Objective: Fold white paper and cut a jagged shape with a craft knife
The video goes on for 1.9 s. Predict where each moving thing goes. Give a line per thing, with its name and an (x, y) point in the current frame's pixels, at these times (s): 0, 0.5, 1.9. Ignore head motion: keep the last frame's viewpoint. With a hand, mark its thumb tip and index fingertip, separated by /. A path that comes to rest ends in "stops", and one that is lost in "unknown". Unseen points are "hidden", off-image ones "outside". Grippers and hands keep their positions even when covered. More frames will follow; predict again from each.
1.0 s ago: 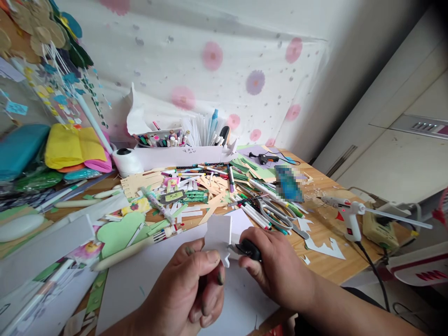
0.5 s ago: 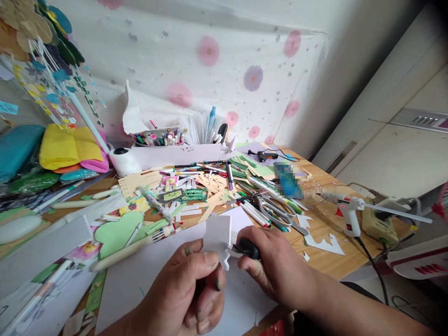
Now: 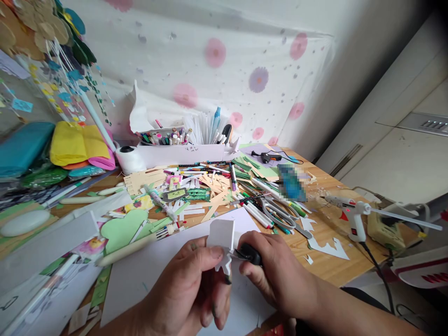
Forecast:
left hand: (225, 246)/(232, 282) (227, 253)/(231, 286) (227, 251)/(219, 294)
right hand: (242, 269)/(241, 258) (239, 268)/(236, 249) (247, 265)/(244, 262)

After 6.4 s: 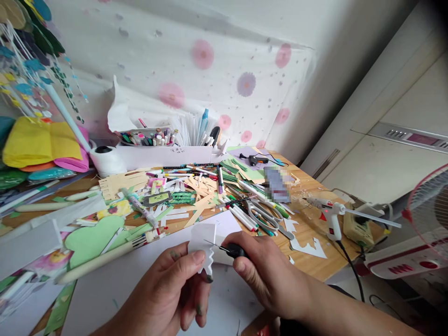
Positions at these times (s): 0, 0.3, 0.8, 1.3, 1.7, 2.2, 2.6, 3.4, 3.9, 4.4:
white jagged paper piece: (202, 243) (203, 245) (202, 249) (202, 253) (203, 258) (202, 259) (203, 257) (206, 263) (192, 240) (199, 251)
black craft knife: (234, 250) (235, 252) (233, 255) (232, 258) (230, 261) (228, 259) (227, 257) (226, 262) (240, 262) (234, 249)
left hand: (210, 250)/(207, 283) (211, 255)/(208, 287) (212, 257)/(211, 289) (211, 264)/(216, 300) (210, 273)/outside (205, 270)/(208, 326) (207, 265)/(215, 309) (208, 273)/(198, 333) (199, 248)/(195, 282) (203, 260)/(182, 309)
right hand: (234, 262)/(221, 252) (235, 266)/(222, 257) (234, 268)/(221, 256) (232, 282)/(224, 253) (229, 288)/(221, 254) (226, 288)/(219, 253) (225, 279)/(218, 250) (222, 284)/(215, 250) (230, 273)/(224, 246) (231, 259)/(228, 253)

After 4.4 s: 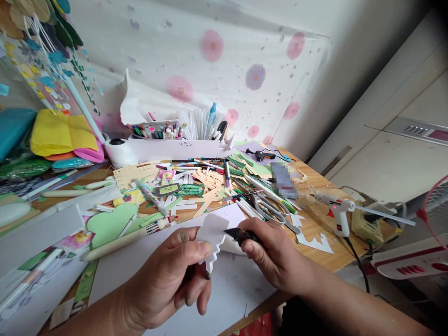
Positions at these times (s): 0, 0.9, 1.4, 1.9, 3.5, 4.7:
white jagged paper piece: (212, 235) (216, 242) (211, 232) (211, 229) (213, 248) (213, 238)
black craft knife: (244, 236) (243, 243) (247, 231) (243, 230) (235, 245) (234, 237)
left hand: (216, 243)/(197, 285) (221, 250)/(204, 295) (216, 237)/(212, 270) (216, 237)/(215, 270) (214, 257)/(205, 304) (221, 231)/(215, 246)
right hand: (241, 244)/(238, 240) (237, 250)/(235, 249) (241, 236)/(237, 232) (238, 233)/(232, 226) (238, 242)/(224, 230) (236, 240)/(226, 231)

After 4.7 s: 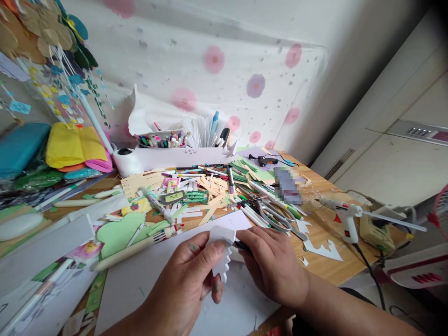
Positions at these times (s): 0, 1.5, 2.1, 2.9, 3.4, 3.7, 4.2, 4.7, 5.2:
white jagged paper piece: (222, 247) (225, 257) (227, 252) (217, 239) (214, 242) (215, 241) (215, 240) (220, 248) (223, 250)
black craft knife: (242, 246) (248, 256) (260, 251) (256, 244) (248, 250) (248, 250) (248, 252) (248, 255) (249, 258)
left hand: (230, 241)/(224, 255) (232, 254)/(224, 268) (233, 249)/(233, 259) (224, 243)/(216, 268) (223, 247)/(217, 271) (224, 245)/(219, 271) (221, 248)/(213, 277) (222, 254)/(216, 276) (227, 256)/(220, 279)
right hand: (244, 249)/(234, 240) (245, 264)/(239, 264) (244, 242)/(242, 242) (248, 253)/(248, 258) (245, 257)/(238, 255) (244, 255)/(238, 251) (245, 256)/(238, 253) (244, 256)/(238, 256) (245, 257)/(238, 257)

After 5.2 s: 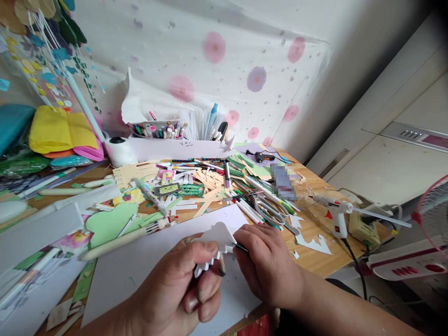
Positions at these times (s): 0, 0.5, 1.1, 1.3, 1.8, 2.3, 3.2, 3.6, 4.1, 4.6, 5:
white jagged paper piece: (216, 240) (219, 240) (206, 228) (199, 219) (209, 236) (209, 239) (209, 234) (213, 241) (207, 230) stops
black craft knife: (242, 248) (242, 249) (233, 238) (245, 236) (236, 245) (234, 249) (234, 242) (236, 252) (243, 231) (239, 239) (238, 238)
left hand: (220, 246)/(212, 268) (222, 250)/(216, 276) (219, 231)/(216, 254) (210, 223)/(208, 243) (210, 243)/(206, 272) (214, 243)/(211, 278) (215, 241)/(216, 273) (219, 247)/(218, 281) (215, 238)/(217, 264) (217, 238)/(221, 264) (217, 239)/(223, 268)
right hand: (238, 248)/(231, 248) (237, 246)/(230, 245) (232, 243)/(226, 239) (239, 244)/(234, 239) (237, 257)/(241, 269) (234, 259)/(240, 271) (233, 254)/(238, 273) (236, 266)/(240, 279) (240, 244)/(241, 258) (239, 243)/(231, 241) (239, 243)/(231, 241)

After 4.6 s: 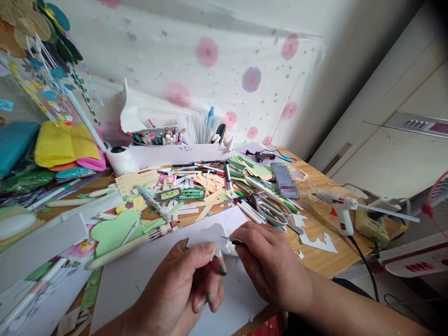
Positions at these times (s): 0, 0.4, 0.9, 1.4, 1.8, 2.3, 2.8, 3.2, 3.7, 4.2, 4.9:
white jagged paper piece: (209, 238) (207, 237) (207, 243) (211, 246) (207, 238) (200, 233) (204, 239) (209, 241) stops
black craft knife: (239, 243) (237, 242) (239, 249) (238, 255) (232, 245) stops
left hand: (215, 243)/(220, 269) (215, 244)/(221, 273) (215, 251)/(222, 283) (218, 255)/(228, 291) (222, 249)/(225, 291) (209, 242)/(210, 274) (218, 251)/(218, 288) (218, 252)/(223, 286) (220, 252)/(223, 288) (222, 252)/(227, 286) (223, 252)/(229, 281)
right hand: (239, 246)/(231, 245) (238, 247)/(231, 245) (238, 253)/(230, 252) (237, 254)/(227, 254) (233, 248)/(224, 247) (236, 256)/(235, 267) (235, 258)/(236, 271) (239, 256)/(242, 266) (237, 256)/(239, 266) (234, 261)/(234, 274) (233, 259)/(238, 270)

